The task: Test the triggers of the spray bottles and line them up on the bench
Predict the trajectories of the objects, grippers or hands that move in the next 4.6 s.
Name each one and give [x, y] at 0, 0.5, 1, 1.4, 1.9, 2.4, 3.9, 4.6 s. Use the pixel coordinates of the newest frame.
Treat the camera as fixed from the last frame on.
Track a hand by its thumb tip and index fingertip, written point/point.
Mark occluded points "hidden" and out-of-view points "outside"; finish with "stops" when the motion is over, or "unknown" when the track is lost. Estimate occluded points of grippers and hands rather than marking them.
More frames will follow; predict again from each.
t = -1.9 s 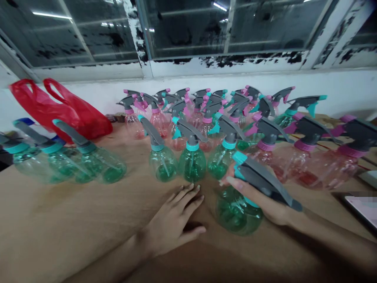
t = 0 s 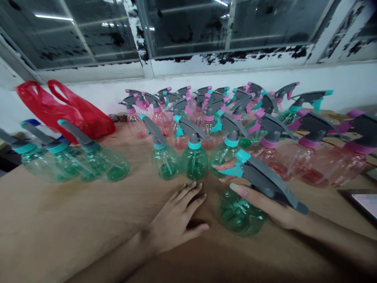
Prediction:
right hand: [232, 189]/[224, 177] [234, 188]/[225, 177] [233, 184]/[230, 184] [231, 186]/[223, 173] [233, 188]/[223, 172] [231, 189]/[223, 171] [234, 185]/[233, 188] [233, 189]/[223, 171]

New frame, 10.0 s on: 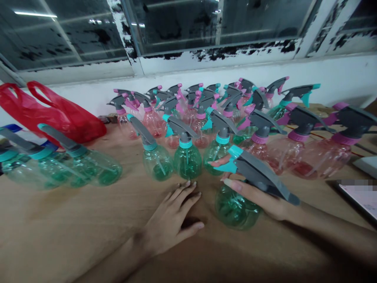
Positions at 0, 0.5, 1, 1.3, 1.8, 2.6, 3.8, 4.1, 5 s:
green spray bottle with grey and teal trigger: [242, 196] [242, 195] [241, 195] [241, 195] [232, 211] [140, 212] [125, 162] [123, 157] [123, 157]
green spray bottle with grey and teal trigger: [154, 154] [154, 154] [154, 154] [154, 154] [154, 154] [154, 154] [154, 154] [153, 157] [172, 202]
left hand: [201, 224]/[200, 196] [202, 225]/[201, 196] [203, 225]/[201, 196] [202, 223]/[201, 196] [198, 236]/[198, 201] [148, 238]/[129, 200] [122, 175]/[113, 161] [124, 172]/[111, 157] [176, 237]/[155, 189]
right hand: [228, 184]/[217, 168] [226, 184]/[217, 168] [227, 183]/[218, 167] [227, 184]/[218, 168] [210, 202]/[204, 187] [75, 237]/[85, 201] [114, 189]/[120, 161] [130, 149]/[137, 134] [137, 203]/[156, 179]

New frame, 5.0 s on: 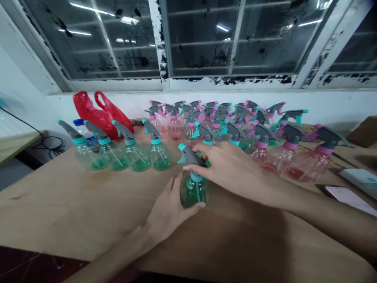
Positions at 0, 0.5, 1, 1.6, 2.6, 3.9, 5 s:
green spray bottle with grey and teal trigger: [195, 183] [235, 188] [247, 182] [250, 180] stops
left hand: [201, 202]/[187, 169] [244, 208]/[231, 175] [257, 209]/[241, 167] [231, 210]/[228, 182] stops
right hand: [189, 165]/[195, 157] [241, 184]/[236, 158] [243, 161]/[241, 155] [241, 162]/[235, 154] [241, 163]/[235, 153] [240, 165]/[233, 152] [241, 165]/[232, 157]

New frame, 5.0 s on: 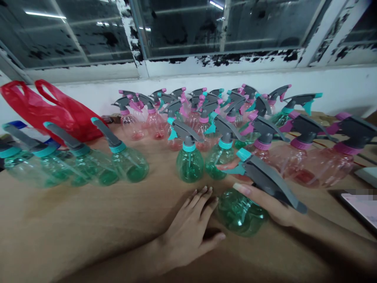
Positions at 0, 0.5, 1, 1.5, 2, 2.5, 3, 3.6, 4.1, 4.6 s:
right hand: [234, 188]/[221, 172] [233, 187]/[225, 170] [234, 187]/[221, 162] [235, 191]/[220, 164] [235, 192]/[222, 174] unknown

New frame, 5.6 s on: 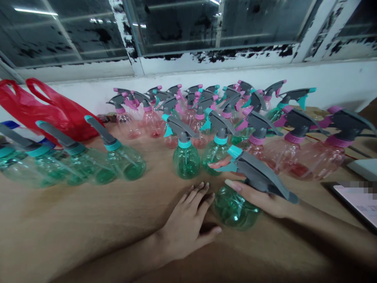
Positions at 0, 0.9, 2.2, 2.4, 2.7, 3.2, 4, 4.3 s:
right hand: [226, 184]/[214, 164] [228, 182]/[221, 173] [227, 185]/[217, 162] [227, 186]/[216, 160] [228, 185]/[217, 162] [228, 185]/[219, 165] [233, 177]/[227, 180] [230, 181]/[219, 166]

